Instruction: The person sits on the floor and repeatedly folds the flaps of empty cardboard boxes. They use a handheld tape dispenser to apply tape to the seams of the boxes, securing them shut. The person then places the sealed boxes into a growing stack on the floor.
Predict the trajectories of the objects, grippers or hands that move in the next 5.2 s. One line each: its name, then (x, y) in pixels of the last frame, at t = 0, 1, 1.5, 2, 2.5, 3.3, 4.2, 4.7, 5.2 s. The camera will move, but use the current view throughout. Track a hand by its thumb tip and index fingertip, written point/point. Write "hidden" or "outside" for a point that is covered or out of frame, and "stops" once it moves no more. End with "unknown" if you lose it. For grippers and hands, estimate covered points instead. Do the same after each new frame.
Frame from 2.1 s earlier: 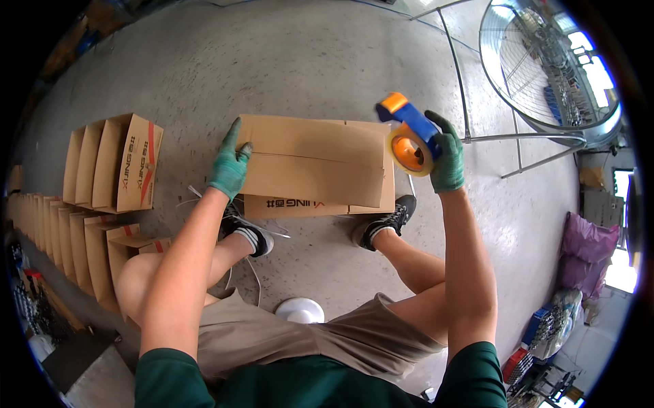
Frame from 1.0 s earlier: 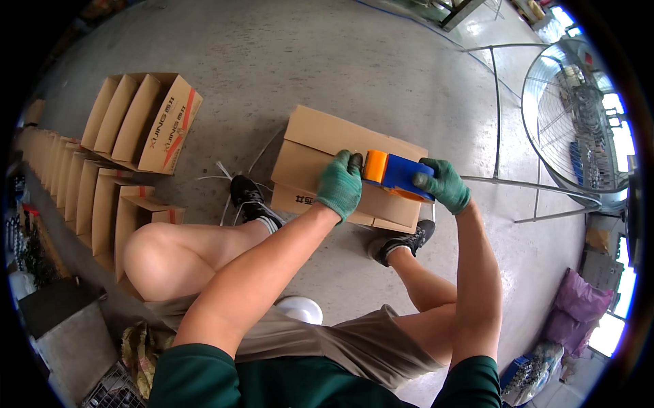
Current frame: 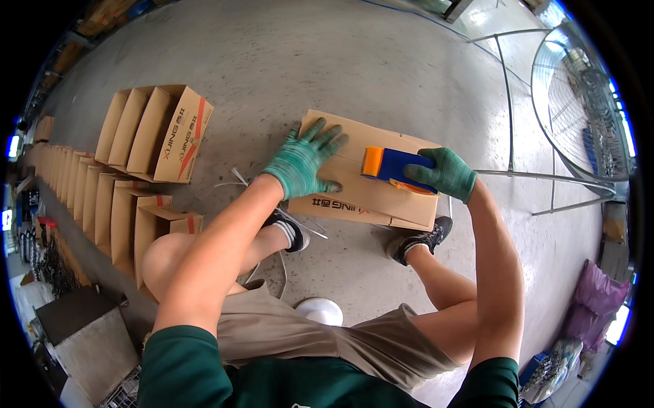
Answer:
blue and orange tape dispenser: (399, 169) (446, 207) (430, 188) (427, 197) (423, 208) (423, 208) (421, 192) stops
brown printed cardboard box: (353, 166) (371, 168) (371, 169) (370, 168) (351, 149) (211, 148) (180, 132) stops
brown printed cardboard box: (358, 212) (358, 212) (358, 212) (358, 212) (358, 212) (358, 212) (358, 212) (363, 173) (368, 169)
left hand: (336, 187)/(345, 135) (325, 180)/(341, 152) (326, 183)/(341, 150) (332, 168)/(339, 130) (243, 89)/(276, 115) (219, 191)/(207, 167) (183, 163)/(180, 162) (290, 166)/(289, 155) (296, 156)/(296, 147)
right hand: (406, 173)/(417, 174) (444, 219)/(456, 213) (425, 195)/(431, 193) (431, 158)/(443, 144) (466, 153)/(450, 132) (429, 189)/(424, 176) (422, 213)/(419, 201) (414, 214)/(413, 195) (415, 211)/(412, 199)

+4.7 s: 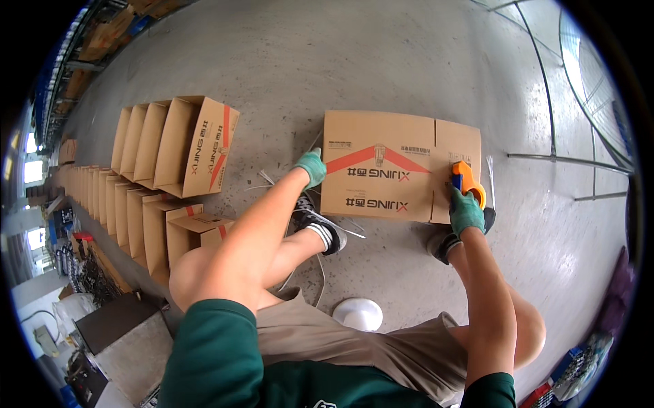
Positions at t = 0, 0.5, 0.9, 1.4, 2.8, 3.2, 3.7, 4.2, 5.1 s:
blue and orange tape dispenser: (466, 184) (465, 186) (476, 187) (474, 222) (474, 222) (474, 222) (474, 222) (477, 192) (437, 169)
brown printed cardboard box: (399, 167) (403, 164) (382, 137) (394, 173) (426, 155) (402, 165) (400, 168) (399, 169) (383, 165)
left hand: (321, 163)/(318, 150) (325, 152)/(325, 142) (273, 136)/(266, 114) (274, 109)/(250, 90) (354, 146)/(332, 115) (348, 150)/(305, 103) (321, 136)/(310, 110) (319, 141)/(315, 115) (327, 138)/(325, 113)
right hand: (455, 207)/(453, 187) (457, 204)/(453, 191) (465, 188)/(472, 184) (469, 166)/(465, 122) (469, 172)/(470, 157) (464, 153)/(464, 149) (451, 172)/(468, 145) (453, 207)/(456, 195) (453, 164)/(453, 160)

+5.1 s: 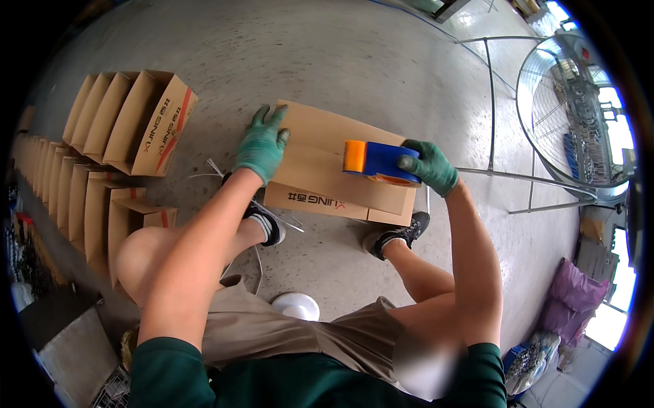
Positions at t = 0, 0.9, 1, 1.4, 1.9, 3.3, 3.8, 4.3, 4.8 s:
blue and orange tape dispenser: (382, 163) (383, 164) (381, 163) (374, 161) (376, 162) (414, 180) (407, 194) (392, 225) (392, 225)
brown printed cardboard box: (335, 155) (322, 152) (322, 152) (322, 152) (334, 157) (350, 159) (342, 158) (340, 145) (209, 121)
left hand: (283, 130)/(285, 106) (333, 145)/(335, 149) (293, 132)/(292, 138) (251, 132)/(251, 134) (312, 177)/(318, 123) (306, 173)/(320, 146) (309, 156)/(316, 123) (220, 76)/(254, 101) (154, 166)/(157, 159)
right hand: (397, 161)/(396, 160) (401, 170)/(403, 171) (397, 171)/(399, 169) (386, 166)/(392, 167) (395, 167)/(402, 166) (406, 183)/(410, 173) (391, 149)/(405, 130) (454, 149)/(432, 131) (352, 131)/(349, 100)

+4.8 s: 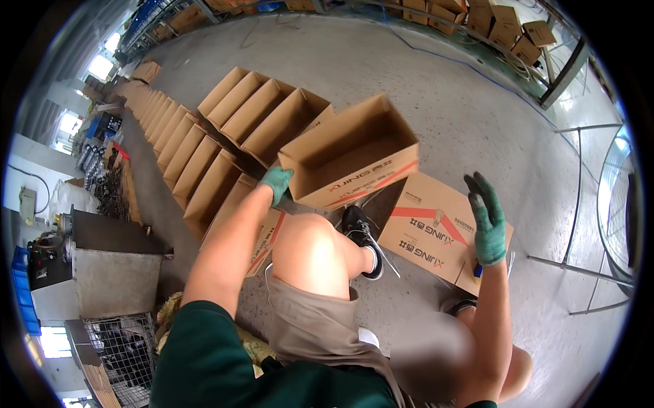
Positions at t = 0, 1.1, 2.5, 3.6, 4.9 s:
blue and orange tape dispenser: (479, 268) (483, 258) (493, 279) (507, 275) (507, 275)
brown printed cardboard box: (349, 155) (288, 129) (295, 133) stops
brown printed cardboard box: (441, 226) (441, 226) (446, 198) (449, 221) (457, 220)
left hand: (289, 173)/(291, 168) (294, 166)/(291, 156) (374, 159)/(375, 144) (386, 145)/(370, 146) (418, 195)/(406, 149)
right hand: (472, 197)/(473, 174) (489, 275)/(488, 265) (477, 278)/(481, 273) (487, 263)/(485, 250) (493, 235)/(498, 227)

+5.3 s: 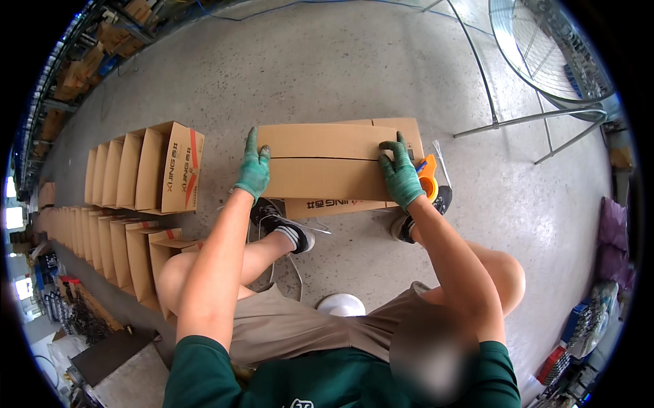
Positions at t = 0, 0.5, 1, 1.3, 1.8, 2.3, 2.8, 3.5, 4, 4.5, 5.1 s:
blue and orange tape dispenser: (426, 177) (426, 177) (427, 174) (404, 120) (363, 153) (367, 157) (357, 152) (353, 154) (445, 160) (421, 169) (418, 171)
brown printed cardboard box: (327, 162) (327, 161) (330, 162) (328, 161) (326, 159) (306, 161) (306, 161) (306, 161) (329, 160) (336, 159) (340, 159)
left hand: (267, 147)/(255, 128) (268, 152)/(258, 131) (266, 152)/(261, 131) (265, 152)/(260, 130) (272, 152)/(266, 131) (322, 152)/(338, 164) (284, 148)/(286, 154) (261, 149)/(248, 139) (306, 183)/(305, 139) (301, 181)/(307, 154) (304, 179)/(312, 153)
right hand: (382, 160)/(383, 144) (395, 155)/(401, 133) (409, 184)/(412, 174) (429, 119)/(418, 108) (376, 140)/(384, 146) (382, 143)/(396, 153) (376, 155)/(386, 153) (369, 157)/(379, 152) (456, 170)/(461, 162) (430, 185)/(432, 166) (405, 180)/(405, 165)

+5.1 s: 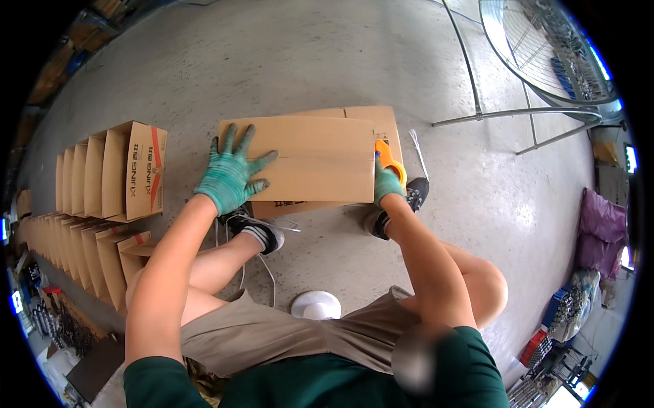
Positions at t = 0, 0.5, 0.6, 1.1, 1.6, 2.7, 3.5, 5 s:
blue and orange tape dispenser: (388, 163) (378, 178) (378, 178) (378, 178) (378, 178) (359, 171) (381, 162) hidden
brown printed cardboard box: (299, 159) (281, 162) (289, 162) (266, 140) (168, 161) (117, 175) (125, 182) (125, 182)
brown printed cardboard box: (317, 206) (317, 206) (317, 206) (317, 206) (317, 206) (317, 206) (307, 158) (262, 191)
left hand: (263, 181)/(271, 152) (261, 181)/(266, 150) (260, 170)/(261, 138) (159, 120)/(191, 126) (144, 213)/(150, 210) (146, 204)/(141, 198) (249, 174)/(246, 169) (186, 132)/(181, 144)
right hand: (374, 171)/(374, 156) (307, 136)/(312, 110) (344, 129)/(352, 105) (397, 109)/(371, 97) (256, 143)/(250, 112) (371, 181)/(363, 171) (374, 186)/(366, 174) (375, 163)/(361, 151)

